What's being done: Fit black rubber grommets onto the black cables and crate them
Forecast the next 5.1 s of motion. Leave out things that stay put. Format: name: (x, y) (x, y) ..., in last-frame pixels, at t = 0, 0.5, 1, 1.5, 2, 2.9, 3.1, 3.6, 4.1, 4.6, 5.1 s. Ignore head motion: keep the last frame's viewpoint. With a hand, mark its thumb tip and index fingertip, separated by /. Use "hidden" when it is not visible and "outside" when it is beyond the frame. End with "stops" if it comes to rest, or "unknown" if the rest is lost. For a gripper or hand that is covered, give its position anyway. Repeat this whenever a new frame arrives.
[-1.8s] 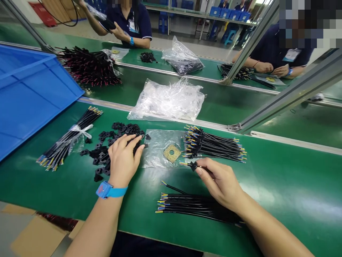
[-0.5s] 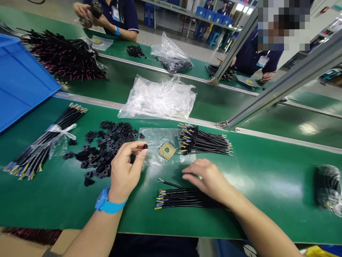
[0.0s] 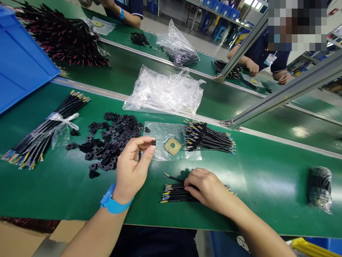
black rubber grommet: (153, 143) (153, 142) (153, 142) (161, 144) (174, 156) (182, 173) (186, 178) (198, 169) (218, 132) hidden hidden
short black cable: hidden hidden (200, 162) (204, 161) (202, 170) (202, 179) (199, 181) (216, 176) (232, 139) hidden hidden
black rubber grommet: hidden hidden hidden hidden hidden hidden hidden hidden hidden (145, 150) (157, 150)
left hand: (154, 146)/(153, 140) (154, 145)/(152, 140) (155, 144)/(152, 141) (163, 146)/(158, 144) (176, 156)/(173, 154) (182, 174)/(181, 170) (185, 179)/(187, 177) (150, 157)/(150, 146) (138, 152)/(140, 145) (146, 152)/(146, 149) (161, 153)/(156, 144)
right hand: (186, 185)/(186, 186) (186, 180)/(186, 183) (186, 159)/(181, 156) (192, 158)/(182, 151) (198, 170)/(189, 162) (193, 177)/(189, 174) (191, 179)/(186, 181) (203, 173)/(197, 171) (226, 137)/(218, 131) (201, 161)/(198, 158) (194, 162)/(188, 161)

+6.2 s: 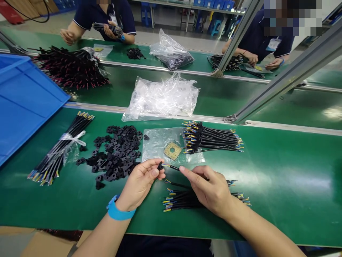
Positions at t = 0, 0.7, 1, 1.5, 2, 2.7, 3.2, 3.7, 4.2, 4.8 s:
black rubber grommet: (160, 166) (171, 179) (176, 186) (177, 190) (200, 168) (204, 137) hidden hidden hidden hidden
short black cable: (195, 173) (195, 182) (197, 187) (196, 191) (219, 174) (221, 141) hidden hidden hidden hidden
left hand: (160, 168)/(161, 161) (176, 184)/(175, 174) (180, 192)/(180, 182) (182, 196)/(183, 184) (143, 168)/(145, 161) (138, 165)/(137, 157) (153, 160)/(148, 156) (149, 162)/(149, 157) (148, 162)/(148, 157) (150, 164)/(149, 158)
right hand: (194, 177)/(181, 167) (186, 183)/(181, 180) (183, 186)/(180, 188) (179, 188)/(180, 198) (205, 172)/(201, 171) (210, 137)/(205, 132) (195, 192)/(194, 187) (193, 187)/(192, 189) (190, 189)/(189, 187) (187, 183)/(186, 182)

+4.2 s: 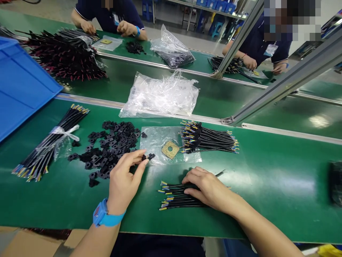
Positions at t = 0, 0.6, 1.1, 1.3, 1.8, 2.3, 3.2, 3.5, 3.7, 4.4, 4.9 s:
black rubber grommet: (144, 158) (147, 158) (150, 158) (152, 160) (157, 166) (159, 168) (159, 172) (167, 179) (172, 184) (179, 185) (209, 132)
short black cable: hidden (196, 180) (205, 169) (202, 168) (195, 177) (192, 180) (191, 183) (190, 183) (194, 189) (198, 188) (224, 137)
left hand: (145, 160)/(146, 155) (147, 162)/(146, 156) (149, 163)/(148, 157) (153, 164)/(149, 160) (159, 166)/(156, 163) (162, 171)/(158, 166) (163, 173)/(155, 170) unknown
right hand: (186, 188)/(185, 186) (183, 182)/(183, 181) (185, 160)/(180, 159) (186, 161)/(180, 158) (189, 174)/(178, 168) (187, 178)/(175, 173) (179, 186)/(174, 180) (176, 183)/(175, 178) (179, 186)/(175, 188) (183, 184)/(179, 188) (214, 134)/(209, 132)

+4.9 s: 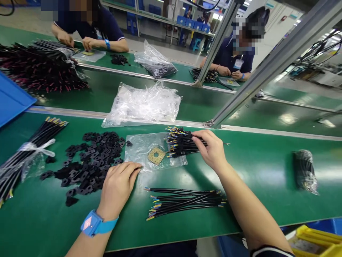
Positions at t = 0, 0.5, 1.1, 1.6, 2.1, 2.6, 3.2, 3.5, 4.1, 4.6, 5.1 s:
black rubber grommet: hidden hidden hidden (137, 178) (142, 176) (142, 176) (153, 191) (156, 199) (159, 203) (176, 159) (175, 164)
short black cable: hidden (184, 190) (190, 170) (192, 170) (180, 181) (187, 183) (179, 188) (179, 196) (177, 199) (198, 164) (196, 166)
left hand: (139, 169)/(141, 166) (146, 180)/(147, 179) (140, 176)/(148, 172) (144, 175)/(143, 174) (138, 175)/(139, 170) (141, 175)/(139, 167) (158, 197)/(151, 176) (158, 205)/(157, 176) (163, 208)/(166, 180) (114, 173)/(116, 165) (125, 176)/(127, 176)
right hand: (194, 137)/(190, 136) (169, 194)/(169, 188) (175, 168)/(168, 166) (177, 167)/(168, 161) (174, 183)/(160, 176) (172, 193)/(157, 185) (165, 192)/(162, 191) (162, 200)/(161, 208) (159, 201)/(160, 213) (183, 166)/(181, 160) (169, 193)/(169, 194)

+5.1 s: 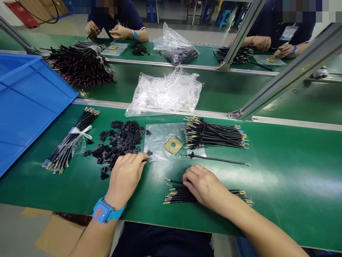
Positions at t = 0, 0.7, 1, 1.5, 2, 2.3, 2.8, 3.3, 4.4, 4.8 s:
black rubber grommet: (145, 160) (149, 153) (161, 140) (156, 135) (164, 144) (165, 147) (171, 158) (174, 172) stops
short black cable: hidden hidden (202, 186) (206, 164) (200, 160) (197, 165) (196, 166) (192, 177) stops
left hand: (144, 160)/(146, 161) (149, 159)/(154, 156) (163, 143)/(165, 137) (159, 138)/(156, 131) (163, 145)/(165, 142) (164, 147)/(167, 144) (176, 166)/(174, 157) (178, 180)/(178, 168) (178, 181)/(174, 168) (178, 183)/(175, 170)
right hand: (185, 183)/(185, 183) (188, 212)/(192, 212) (187, 186)/(186, 188) (187, 159)/(180, 156) (196, 158)/(185, 150) (197, 163)/(185, 155) (191, 166)/(184, 161) (179, 173)/(176, 179) (183, 173)/(179, 171) (179, 174)/(176, 178)

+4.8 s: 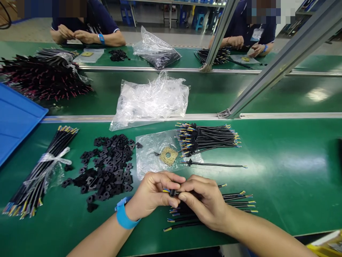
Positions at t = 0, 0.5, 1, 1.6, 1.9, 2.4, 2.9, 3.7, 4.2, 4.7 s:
yellow square sponge pad: (168, 155) (168, 155) (168, 155) (168, 155) (168, 155) (164, 156) (165, 162) stops
black rubber grommet: (173, 193) (177, 194) (195, 154) hidden hidden hidden hidden (189, 161) stops
short black cable: (195, 190) (195, 192) (215, 161) (216, 167) stops
black rubber grommet: (157, 154) (157, 154) (157, 154) (156, 155) (156, 156) (156, 157) (158, 154) (161, 162) (164, 166) (166, 168)
left hand: (181, 206)/(176, 189) (185, 207)/(182, 191) (155, 155)/(158, 146) (155, 166)/(155, 163) (150, 167)/(156, 164) (157, 162)/(158, 154) (158, 156)/(158, 151) (159, 162)/(164, 157) (167, 167)/(167, 162) (169, 173)/(166, 164)
right hand: (181, 195)/(177, 198) (178, 193)/(181, 205) (199, 160)/(197, 157) (184, 171)/(181, 171) (185, 168)/(174, 164) (186, 168)/(174, 160) (189, 169)/(178, 161) (191, 176)/(178, 167) (191, 177)/(175, 166) (195, 181)/(180, 170)

